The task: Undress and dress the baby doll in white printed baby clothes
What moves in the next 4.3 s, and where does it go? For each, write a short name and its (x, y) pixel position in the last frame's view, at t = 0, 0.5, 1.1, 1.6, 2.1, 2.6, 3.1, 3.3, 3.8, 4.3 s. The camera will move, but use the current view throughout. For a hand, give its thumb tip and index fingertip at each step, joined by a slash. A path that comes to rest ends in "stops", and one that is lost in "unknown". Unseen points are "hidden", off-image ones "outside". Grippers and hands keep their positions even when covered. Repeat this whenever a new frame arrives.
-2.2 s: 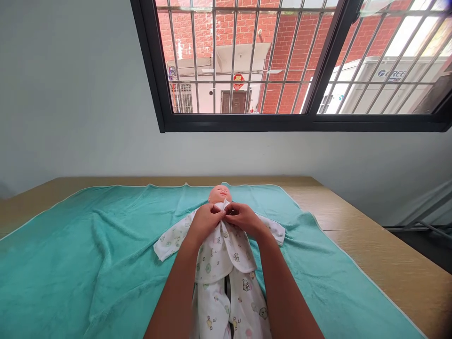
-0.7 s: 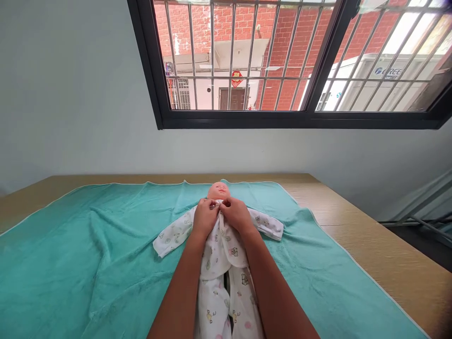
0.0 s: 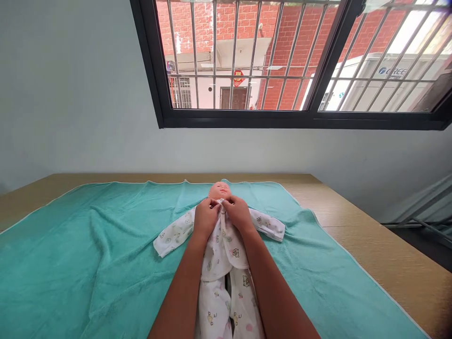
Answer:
left hand: (218, 205)/(220, 206) (220, 199)/(220, 198) (221, 201)/(221, 199) (221, 201)/(221, 199) (221, 199)/(220, 200) (221, 199)/(216, 198) (220, 207)/(220, 198) (214, 207)/(218, 198) (178, 233)/(177, 219) (160, 240)/(160, 233)
right hand: (224, 201)/(225, 206) (225, 202)/(225, 205) (225, 200)/(225, 204) (220, 204)/(222, 204) (221, 202)/(219, 201) (222, 201)/(220, 203) (224, 204)/(221, 204) (225, 204)/(217, 205) (267, 226)/(265, 219) (277, 225)/(281, 234)

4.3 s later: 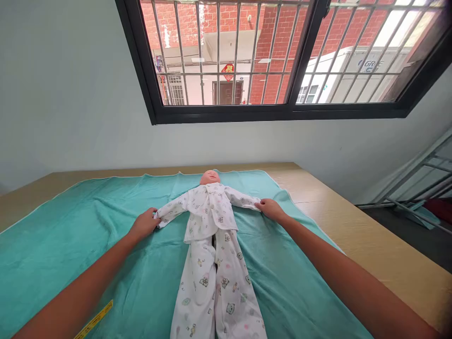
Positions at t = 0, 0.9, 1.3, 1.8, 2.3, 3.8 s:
white printed baby shirt: (210, 209) (210, 209) (209, 210) (209, 216) (205, 224) (205, 224)
white printed baby pants: (216, 284) (216, 284) (216, 284) (216, 284) (220, 272) (217, 296)
left hand: (159, 219)/(159, 214) (150, 200)/(153, 204) (146, 212)/(147, 209) (178, 231)/(176, 240) (195, 233)/(196, 238) (204, 265)/(196, 279)

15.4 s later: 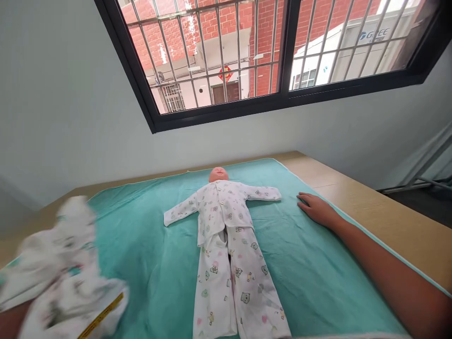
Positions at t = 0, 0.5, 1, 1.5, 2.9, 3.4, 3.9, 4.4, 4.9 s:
white baby garment with teal-printed trim: hidden hidden (330, 244) (322, 260) (320, 232) stops
right hand: (299, 203)/(296, 197) (299, 204)/(296, 199) (346, 184)/(334, 186) (325, 189)/(318, 187) (215, 180)/(222, 182) (221, 187)/(221, 188) (221, 182)/(224, 187) (233, 186)/(231, 181) (223, 193)/(226, 195)

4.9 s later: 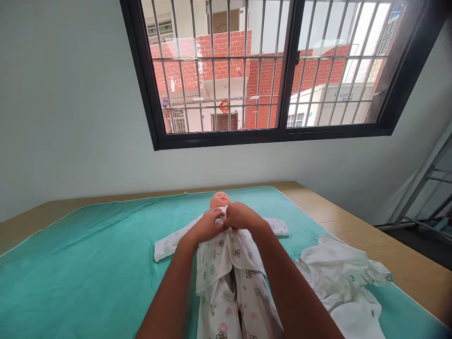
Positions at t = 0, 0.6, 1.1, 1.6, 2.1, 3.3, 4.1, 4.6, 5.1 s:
baby doll: (220, 200) (220, 200) (220, 200) (220, 200) (220, 200) (220, 200) (218, 201) (224, 199) (229, 197)
white printed baby shirt: (227, 245) (227, 243) (227, 241) (226, 241) (224, 243) (212, 237) (199, 243) (197, 254) (200, 250)
left hand: (226, 226)/(229, 221) (225, 218)/(223, 226) (225, 215)/(225, 221) (212, 228)/(219, 227) (217, 230)/(218, 234) (175, 231)/(170, 233) (199, 220)/(199, 221) (183, 222)/(185, 221) (177, 220)/(181, 223)
right hand: (229, 223)/(233, 226) (228, 216)/(234, 221) (226, 215)/(231, 217) (236, 227)/(239, 226) (226, 233)/(229, 233) (266, 219)/(264, 217) (204, 226)/(205, 221) unknown

